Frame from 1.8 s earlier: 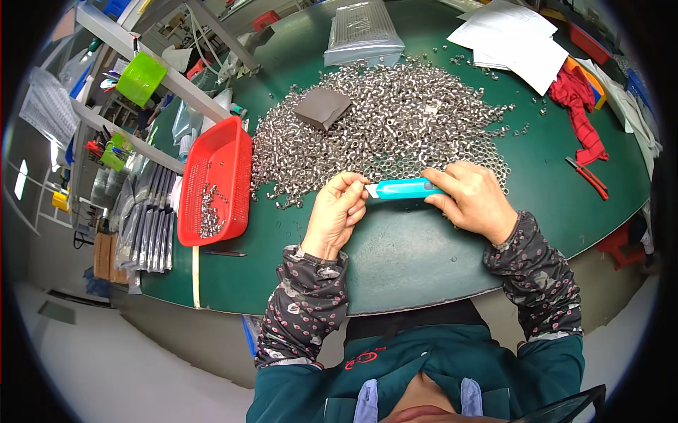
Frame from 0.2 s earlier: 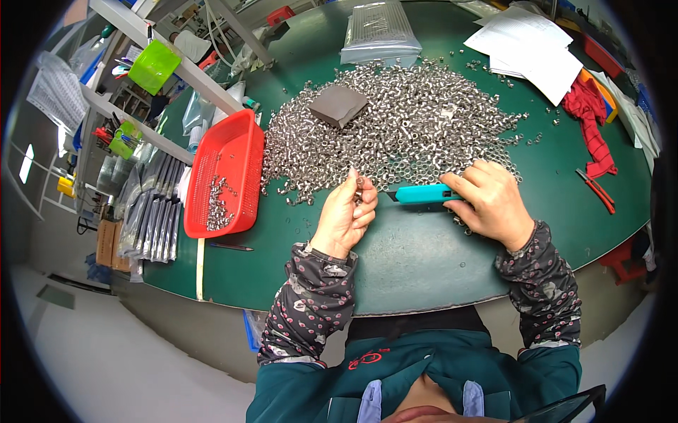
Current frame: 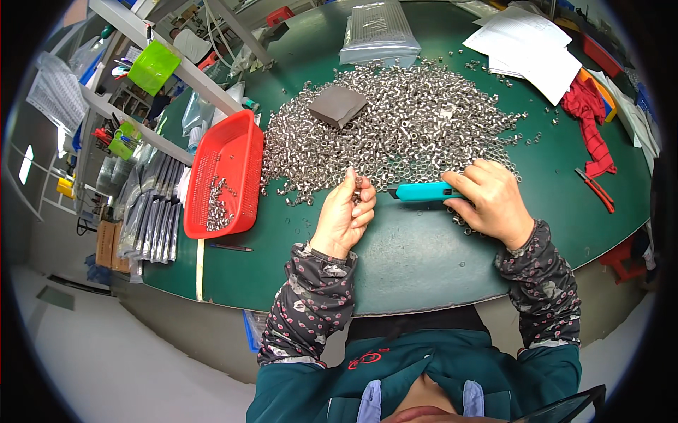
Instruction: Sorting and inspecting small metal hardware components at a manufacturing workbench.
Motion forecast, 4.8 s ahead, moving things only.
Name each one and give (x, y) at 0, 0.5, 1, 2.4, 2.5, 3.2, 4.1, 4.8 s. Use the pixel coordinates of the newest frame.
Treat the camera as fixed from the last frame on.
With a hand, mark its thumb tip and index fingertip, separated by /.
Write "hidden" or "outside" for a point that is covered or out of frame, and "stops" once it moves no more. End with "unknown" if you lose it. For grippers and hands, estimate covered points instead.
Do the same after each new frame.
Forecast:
teal utility knife: (426, 191) (430, 177) (430, 167) (442, 168) (444, 167) (469, 138) (433, 181) (430, 179)
small metal ring: (358, 182) (376, 188) (396, 198) (384, 191) (383, 191) hidden hidden hidden
left hand: (346, 168)/(361, 185) (365, 174)/(381, 191) (388, 181)/(401, 200) (373, 179)/(387, 186) (372, 179)/(387, 185) (417, 194)/(413, 186) (364, 179)/(368, 173) (360, 172)/(373, 172)
right hand: (453, 204)/(451, 180) (435, 204)/(445, 180) (428, 200)/(424, 191) (435, 192)/(454, 197) (437, 190)/(452, 196) (458, 163)/(466, 169) (449, 196)/(458, 189) (443, 199)/(448, 181)

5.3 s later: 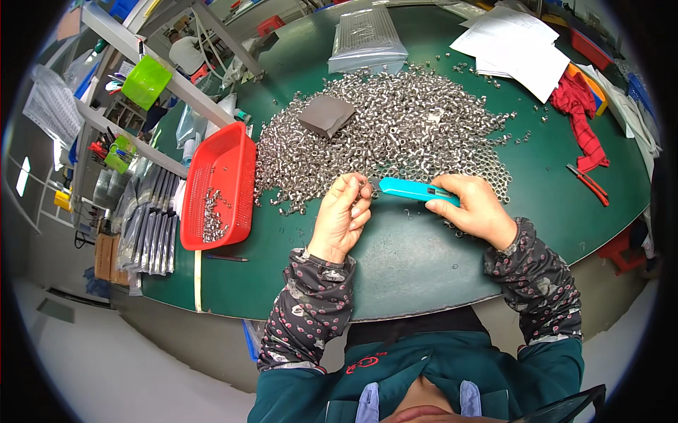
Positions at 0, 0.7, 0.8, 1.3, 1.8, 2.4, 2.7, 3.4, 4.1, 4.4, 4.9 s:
small metal ring: (360, 184) (366, 188) (366, 189) (365, 189) (364, 189) (365, 195) (371, 200) (380, 210) (366, 186) stops
left hand: (351, 179)/(362, 178) (354, 181)/(364, 181) (352, 181)/(363, 183) (352, 178)/(365, 185) (355, 177)/(360, 191) (362, 180)/(361, 198) (367, 188)/(362, 204) (379, 200)/(375, 215) (356, 182)/(361, 178) (359, 184)/(362, 180) (358, 184)/(367, 183)
right hand: (430, 208)/(432, 192) (427, 212)/(430, 198) (427, 213)/(430, 197) (429, 210)/(431, 193) (429, 210)/(434, 191) (431, 211)/(435, 191) (437, 209)/(436, 185) (446, 201)/(441, 178) (433, 206)/(434, 189) (431, 210)/(430, 195) (433, 208)/(435, 189)

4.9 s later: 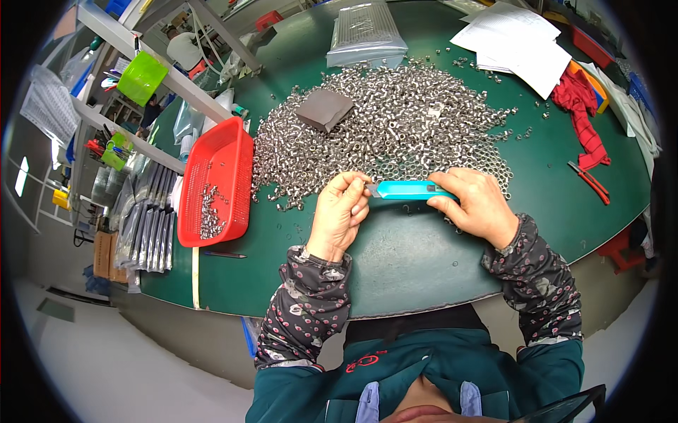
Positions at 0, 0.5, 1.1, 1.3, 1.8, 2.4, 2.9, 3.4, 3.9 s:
teal utility knife: (410, 190) (411, 189) (421, 176) (419, 173) (426, 173) (428, 169) (442, 153) (429, 189) (423, 190)
gray square sharpening block: (324, 110) (324, 110) (324, 110) (324, 110) (324, 110) (324, 110) (349, 125) (369, 198) (362, 203)
small metal ring: (367, 185) (367, 186) (365, 180) (359, 180) (209, 174) hidden hidden hidden hidden
left hand: (356, 179)/(365, 179) (358, 180)/(366, 180) (354, 176)/(366, 179) (349, 175)/(362, 178) (200, 158)/(210, 156) (311, 135)/(272, 106) (354, 160)/(317, 100) (365, 233)/(346, 168) (360, 239)/(336, 171)
right hand: (432, 204)/(435, 185) (436, 200)/(439, 179) (444, 192)/(448, 169) (442, 188)/(447, 167) (448, 186)/(450, 167) (446, 184)/(452, 164) (453, 169)/(460, 160) (444, 193)/(456, 203) (441, 197)/(453, 199)

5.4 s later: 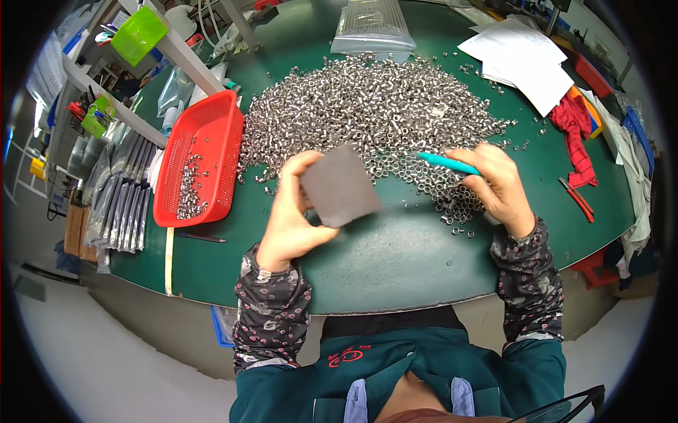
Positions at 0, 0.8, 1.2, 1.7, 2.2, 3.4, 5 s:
teal utility knife: (448, 163) (435, 175) (420, 174) (413, 181) (434, 161) (462, 128) (412, 180)
gray square sharpening block: (339, 187) (338, 186) (353, 192) (338, 183) (311, 162) (306, 133) (306, 133)
left hand: (340, 226)/(314, 151) (342, 226)/(313, 152) (353, 232)/(334, 159) (344, 223)/(316, 150) (325, 195)/(282, 142) (411, 200)/(410, 186) (358, 166)/(365, 161)
right hand: (458, 184)/(452, 159) (452, 182)/(456, 196) (441, 191)/(434, 169) (445, 194)/(428, 168) (452, 170)/(440, 173) (476, 138)/(463, 147) (435, 197)/(433, 174)

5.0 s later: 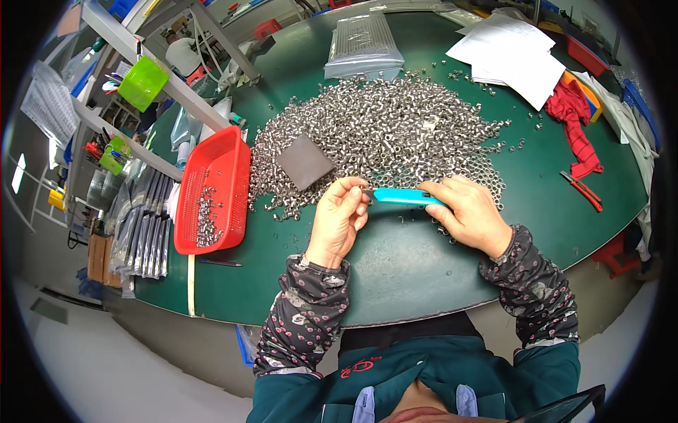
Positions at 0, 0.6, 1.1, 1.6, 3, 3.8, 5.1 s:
teal utility knife: (407, 197) (406, 196) (405, 195) (405, 197) (417, 194) (408, 197) (419, 180)
left hand: (354, 189)/(362, 183) (353, 186)/(361, 187) (355, 185)/(362, 190) (357, 186)/(364, 197) (366, 195)/(371, 203) (360, 195)/(362, 185) (348, 183)/(363, 189)
right hand: (430, 210)/(427, 189) (433, 206)/(426, 182) (433, 208)/(427, 181) (434, 208)/(428, 181) (448, 195)/(433, 169) (432, 209)/(428, 190) (442, 196)/(441, 170)

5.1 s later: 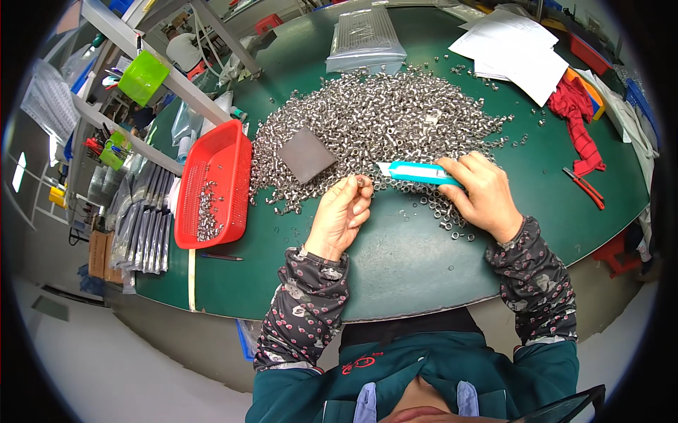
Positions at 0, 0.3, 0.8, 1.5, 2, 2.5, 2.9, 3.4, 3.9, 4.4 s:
teal utility knife: (422, 173) (422, 173) (423, 170) (430, 158) (428, 162) (414, 188) (417, 174) (401, 191) (406, 189) (415, 186)
small metal ring: hidden hidden hidden hidden (395, 192) (370, 182) (388, 187) (380, 184) (373, 181) (366, 178)
left hand: (350, 177)/(365, 183) (346, 175)/(364, 185) (351, 177)/(367, 186) (416, 208)/(411, 197) (390, 192)/(393, 186) (359, 181)/(367, 174) (380, 187)/(385, 182) (404, 202)/(409, 197) (392, 195)/(397, 189) (357, 179)/(363, 172)
right hand: (444, 190)/(444, 164) (445, 190)/(444, 165) (446, 187)/(445, 162) (452, 175)/(454, 152) (450, 178)/(452, 158) (438, 201)/(437, 179) (422, 201)/(428, 180) (423, 208)/(420, 197) (429, 208)/(426, 197) (433, 202)/(437, 185)

